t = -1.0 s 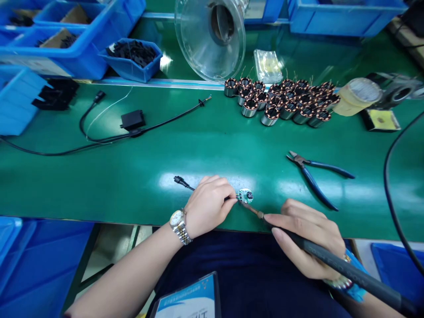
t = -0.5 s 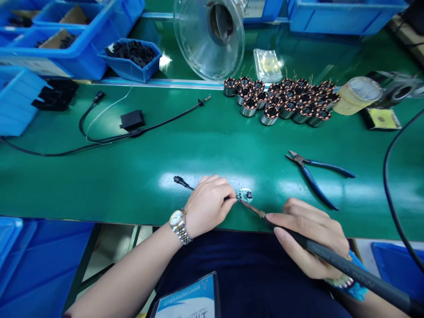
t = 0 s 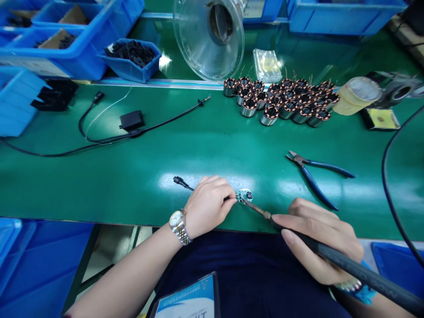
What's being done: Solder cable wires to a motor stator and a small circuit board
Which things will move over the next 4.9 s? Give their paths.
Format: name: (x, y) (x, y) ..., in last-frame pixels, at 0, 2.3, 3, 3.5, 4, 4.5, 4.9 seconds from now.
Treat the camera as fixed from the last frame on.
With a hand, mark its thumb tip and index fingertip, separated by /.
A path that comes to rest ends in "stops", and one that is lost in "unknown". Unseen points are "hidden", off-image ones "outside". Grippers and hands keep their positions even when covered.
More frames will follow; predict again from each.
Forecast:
soldering iron: (331, 254) outside (332, 234) (322, 232) (322, 233) (321, 234) (326, 233)
thin silver solder wire: (103, 112) (176, 125) (194, 137) (191, 140) (192, 139) (193, 140) (199, 138)
left hand: (235, 199)/(233, 203) (172, 153)/(176, 152) (226, 180)/(226, 184) (229, 181)/(227, 185) (230, 182)/(228, 186) (231, 182)/(229, 186) (235, 183)/(232, 187)
right hand: (286, 227)/(271, 221) outside (289, 211)/(278, 206) (284, 214)/(269, 210) (284, 215)/(270, 211) (284, 216)/(270, 212) (289, 214)/(276, 210)

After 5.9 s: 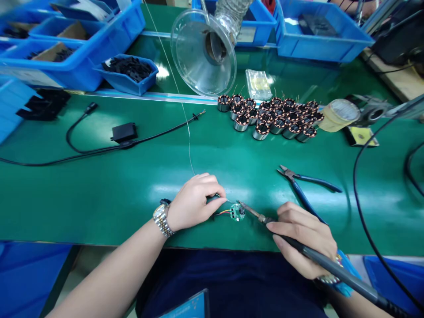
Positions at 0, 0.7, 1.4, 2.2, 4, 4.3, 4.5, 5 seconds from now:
soldering iron: (313, 254) (307, 254) (314, 218) (315, 216) (379, 245) (374, 247) (364, 243) (348, 240)
small round circuit board with short cable: (237, 211) (237, 211) (237, 211) (237, 211) hidden (232, 210) (236, 210) (214, 181)
thin silver solder wire: (190, 155) (191, 156) (190, 156) (190, 156) (182, 148) stops
right hand: (280, 233)/(266, 230) (274, 235)/(260, 230) (282, 212)/(276, 207) (287, 210)/(280, 204) (340, 222)/(344, 206) (335, 221)/(338, 208) (324, 220)/(327, 208) (313, 222)/(328, 206)

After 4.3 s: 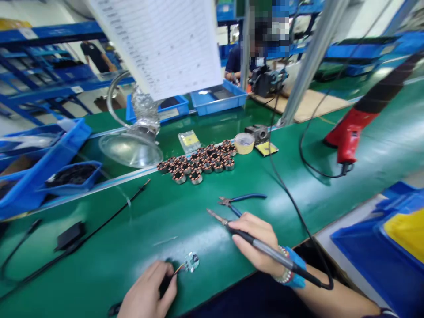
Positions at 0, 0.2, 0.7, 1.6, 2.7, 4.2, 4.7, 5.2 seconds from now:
soldering iron: (260, 246) (256, 245) (248, 248) (240, 248) (239, 250) (193, 286) (180, 298) (197, 275)
small round circuit board with short cable: (191, 261) (192, 261) (147, 250) (138, 271) (162, 276) (167, 272) (162, 280) (170, 275)
left hand: (175, 274)/(173, 278) (173, 277)/(173, 282) (134, 277)/(134, 283) (135, 305)/(139, 307) (149, 299)/(146, 300) (164, 302)/(179, 286) (166, 302)/(177, 297) (180, 289)/(177, 290)
right hand: (238, 236)/(230, 227) (237, 238)/(229, 230) (234, 243)/(228, 228) (228, 250)/(225, 243) (225, 250)/(224, 245) (185, 304)/(165, 283) (184, 297)/(153, 297) (192, 271)/(173, 271)

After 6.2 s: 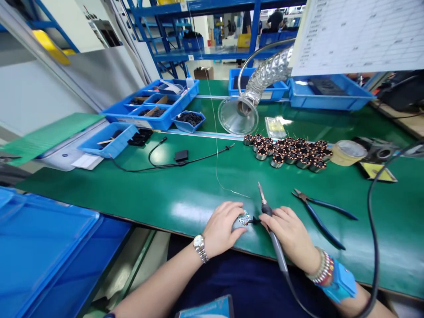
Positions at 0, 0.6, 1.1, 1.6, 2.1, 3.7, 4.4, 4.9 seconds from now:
soldering iron: (273, 234) (277, 229) (280, 226) (325, 214) (313, 214) hidden (344, 214) (329, 215)
small round circuit board with short cable: (244, 219) (247, 225) (251, 223) (248, 218) stops
thin silver solder wire: (217, 172) (217, 172) (217, 172) (218, 161) (241, 162) (198, 96) (207, 100) (213, 102)
long black branched cable: (182, 163) (182, 163) (182, 163) (182, 163) (182, 163) (182, 163) (182, 163) (178, 172)
left hand: (247, 229)/(247, 217) (247, 232)/(255, 223) (255, 236)/(254, 228) (233, 189)/(232, 192) (286, 204)/(277, 201) (238, 102)/(226, 107) (217, 110)/(218, 107) (225, 157)/(223, 160)
right hand: (267, 222)/(259, 219) (273, 230)/(263, 221) (272, 230)/(269, 221) (302, 207)/(306, 198) (299, 210)/(298, 206) unknown

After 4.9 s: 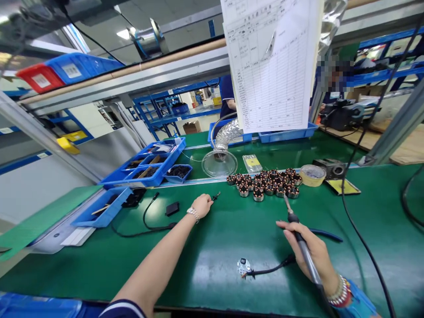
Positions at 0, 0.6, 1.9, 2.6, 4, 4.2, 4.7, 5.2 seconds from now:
soldering iron: (302, 246) (265, 265) (259, 267) (262, 265) (261, 265) (276, 263) (286, 259) (284, 262)
long black branched cable: (171, 226) (173, 276) (168, 268) (168, 266) (162, 265) (160, 258) stops
left hand: (212, 202)/(211, 205) (220, 264)/(220, 276) (236, 269)/(241, 274) (234, 266)/(233, 275) (231, 258)/(231, 262) (231, 256)/(231, 259) (236, 257)/(235, 260) (236, 256)/(235, 260)
right hand: (286, 234)/(284, 230) (250, 265)/(246, 253) (239, 264)/(240, 251) (241, 258)/(244, 244) (244, 258)/(243, 248) (257, 252)/(256, 250) (268, 254)/(263, 247) (263, 262)/(258, 258)

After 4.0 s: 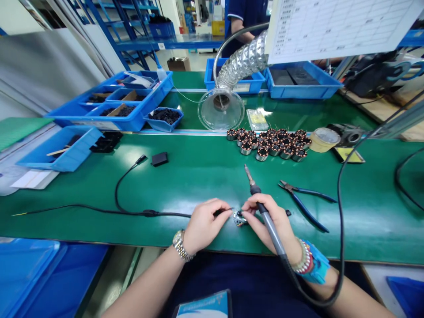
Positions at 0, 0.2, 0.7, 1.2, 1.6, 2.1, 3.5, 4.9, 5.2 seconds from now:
soldering iron: (268, 221) (283, 220) (296, 217) (293, 219) (292, 219) (292, 219) (297, 216) (263, 227) (263, 226)
long black branched cable: (150, 213) (149, 206) (155, 201) stops
right hand: (248, 213)/(249, 204) (262, 209)/(261, 207) (273, 210)/(269, 204) (266, 217)/(261, 213) (265, 217)/(260, 214) (265, 216)/(261, 213) (274, 212)/(270, 207) (251, 222)/(242, 215) (250, 221)/(242, 214)

